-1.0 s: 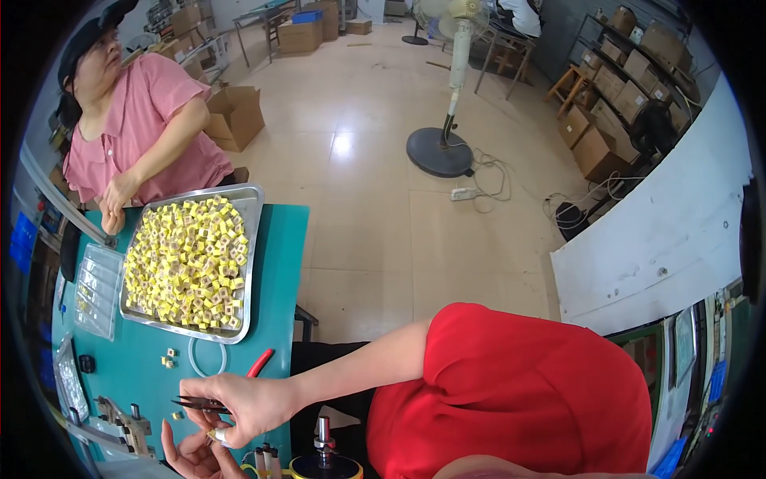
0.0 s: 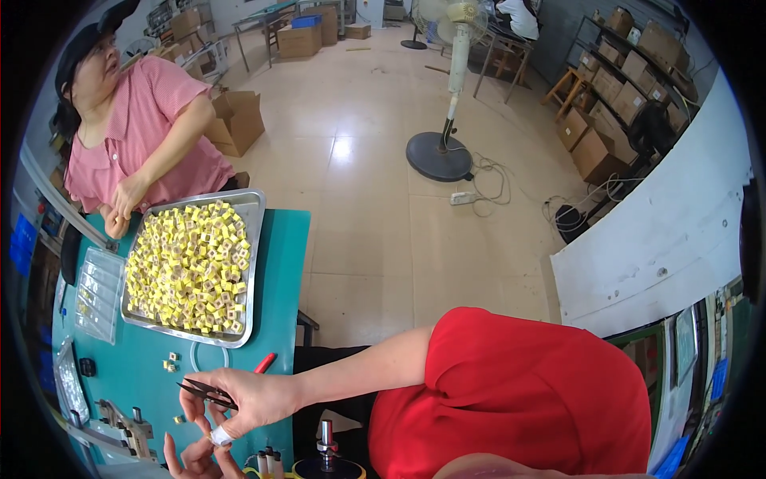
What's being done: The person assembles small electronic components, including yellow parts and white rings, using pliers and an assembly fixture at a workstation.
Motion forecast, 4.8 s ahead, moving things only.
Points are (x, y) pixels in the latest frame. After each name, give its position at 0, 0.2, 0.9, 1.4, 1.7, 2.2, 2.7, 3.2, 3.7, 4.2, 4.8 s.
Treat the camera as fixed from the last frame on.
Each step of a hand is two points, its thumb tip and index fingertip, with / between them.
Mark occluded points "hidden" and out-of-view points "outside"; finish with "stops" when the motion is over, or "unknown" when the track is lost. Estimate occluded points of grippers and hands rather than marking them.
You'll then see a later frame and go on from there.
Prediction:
black metal tweezers: (209, 394) (213, 396) (211, 396) (217, 393) (213, 393) (217, 402) (227, 412) (237, 421) (229, 341) (224, 403) (220, 411)
small yellow bobbin with pins: (211, 436) (214, 438) (216, 434) (217, 433) (210, 435) (208, 439) (201, 435) (187, 439) (211, 410) (209, 433) (210, 438)
left hand: (208, 441)/(158, 430) (211, 440)/(159, 427) (214, 439)/(163, 426) (214, 437)/(156, 427) (205, 438)/(154, 420) (202, 439)/(156, 421) (198, 437)/(171, 418) (177, 448)/(176, 417) (201, 429)/(183, 391) (194, 431)/(175, 402) (195, 477)/(163, 468)
right hand: (217, 445)/(195, 412) (225, 444)/(200, 419) (223, 438)/(199, 416) (228, 439)/(208, 419) (221, 440)/(198, 415) (222, 445)/(186, 410) (245, 282)/(214, 262) (247, 437)/(236, 441) (238, 400)/(221, 389) (219, 418)/(193, 424) (221, 435)/(199, 431)

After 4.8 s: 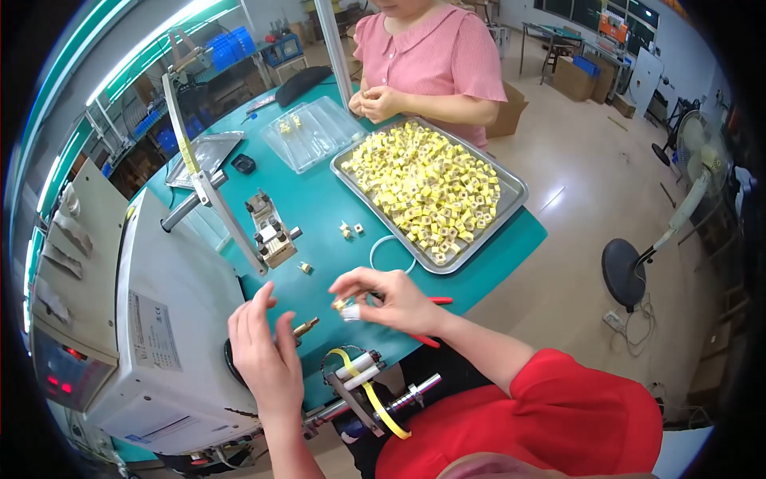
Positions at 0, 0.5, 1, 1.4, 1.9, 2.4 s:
black metal tweezers: (372, 297) (355, 305) (359, 307) (362, 301) (349, 313) (373, 340)
small yellow bobbin with pins: (340, 305) (323, 319) (326, 318) (326, 320) (318, 325) (319, 321)
left hand: (288, 315)/(272, 285) (297, 326)/(290, 330) (296, 323)/(290, 330) (308, 325)/(290, 326) (304, 328)/(289, 325) (310, 326)/(289, 322)
right hand: (349, 311)/(335, 292) (340, 319)/(318, 312) (340, 323)/(321, 312) (348, 319)/(328, 312) (335, 326)/(316, 316) (358, 357)/(351, 350)

